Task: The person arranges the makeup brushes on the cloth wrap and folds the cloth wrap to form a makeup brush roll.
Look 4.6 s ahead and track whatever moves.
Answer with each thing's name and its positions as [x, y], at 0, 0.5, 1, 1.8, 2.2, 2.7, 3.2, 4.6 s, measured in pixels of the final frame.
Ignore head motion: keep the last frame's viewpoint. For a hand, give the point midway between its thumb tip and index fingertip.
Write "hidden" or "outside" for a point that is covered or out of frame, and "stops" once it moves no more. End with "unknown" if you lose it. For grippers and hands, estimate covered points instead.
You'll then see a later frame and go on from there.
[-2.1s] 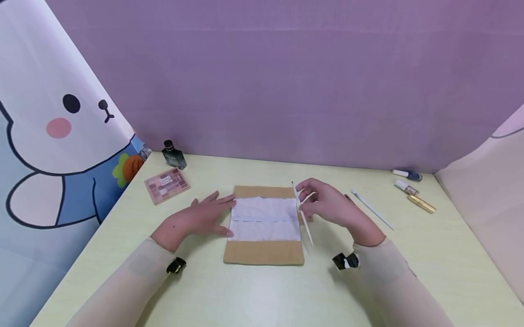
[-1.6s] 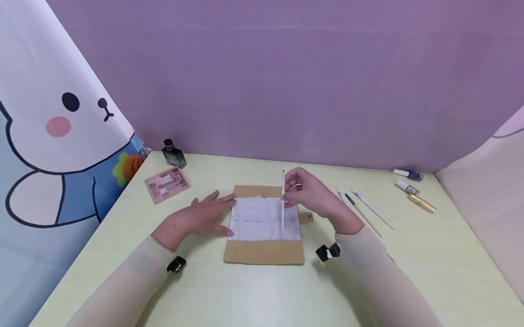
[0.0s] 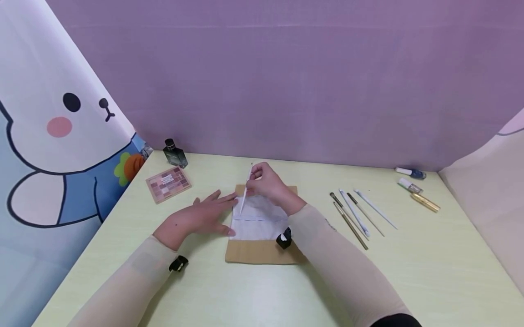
thin white makeup brush: [246, 190] [241, 202] [239, 210] [238, 217] stops
right hand: [247, 179] [240, 185] [238, 195] [237, 204] [244, 199] [271, 185] [311, 189] [339, 213]

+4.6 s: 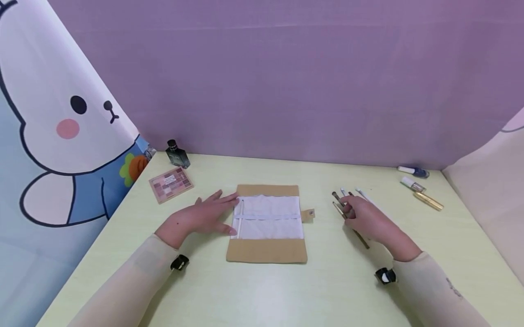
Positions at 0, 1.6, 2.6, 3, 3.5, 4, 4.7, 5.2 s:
gold makeup brush: [351, 226] [335, 216] [288, 186] [269, 184] [259, 188] [255, 198] [252, 211] [251, 217]
right hand: [341, 213] [328, 202] [292, 175] [272, 172] [260, 177] [255, 183] [251, 192] [249, 201]

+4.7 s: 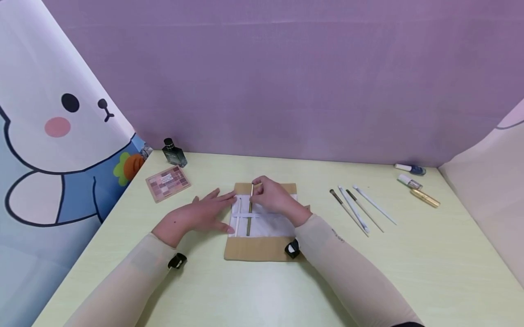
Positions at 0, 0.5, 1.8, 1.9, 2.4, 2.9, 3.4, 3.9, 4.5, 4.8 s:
right hand: [249, 190] [247, 199] [262, 188] [268, 186] [317, 178] [337, 190] [339, 198] [337, 202] [335, 204] [331, 200]

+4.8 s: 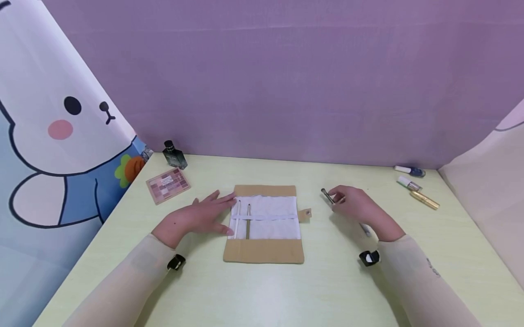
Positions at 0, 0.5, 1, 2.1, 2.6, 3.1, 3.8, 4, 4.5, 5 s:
beige brush with dark tip: [339, 211] [326, 207] [303, 203] [268, 187] [267, 188] [265, 196] [263, 207] [261, 212] [260, 217] [261, 218]
right hand: [330, 202] [318, 195] [298, 189] [270, 174] [268, 177] [264, 178] [260, 187] [259, 193] [258, 201] [257, 204]

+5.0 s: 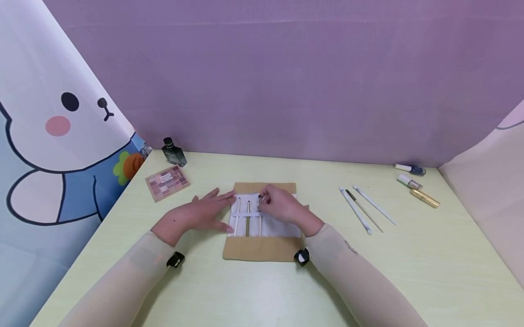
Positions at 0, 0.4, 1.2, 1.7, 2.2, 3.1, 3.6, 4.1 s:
right hand: [257, 202] [260, 202] [301, 177] [339, 177] [348, 192] [344, 200] [344, 201] [341, 198]

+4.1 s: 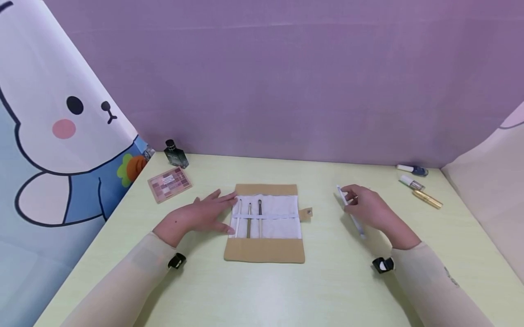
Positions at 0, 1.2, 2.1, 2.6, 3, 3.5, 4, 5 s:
thick pale blue makeup brush: [350, 212] [312, 197] [279, 185] [277, 193] [275, 204] [273, 213] [272, 216] [273, 221]
right hand: [341, 199] [313, 181] [280, 174] [277, 181] [275, 185] [270, 193] [269, 202] [283, 193]

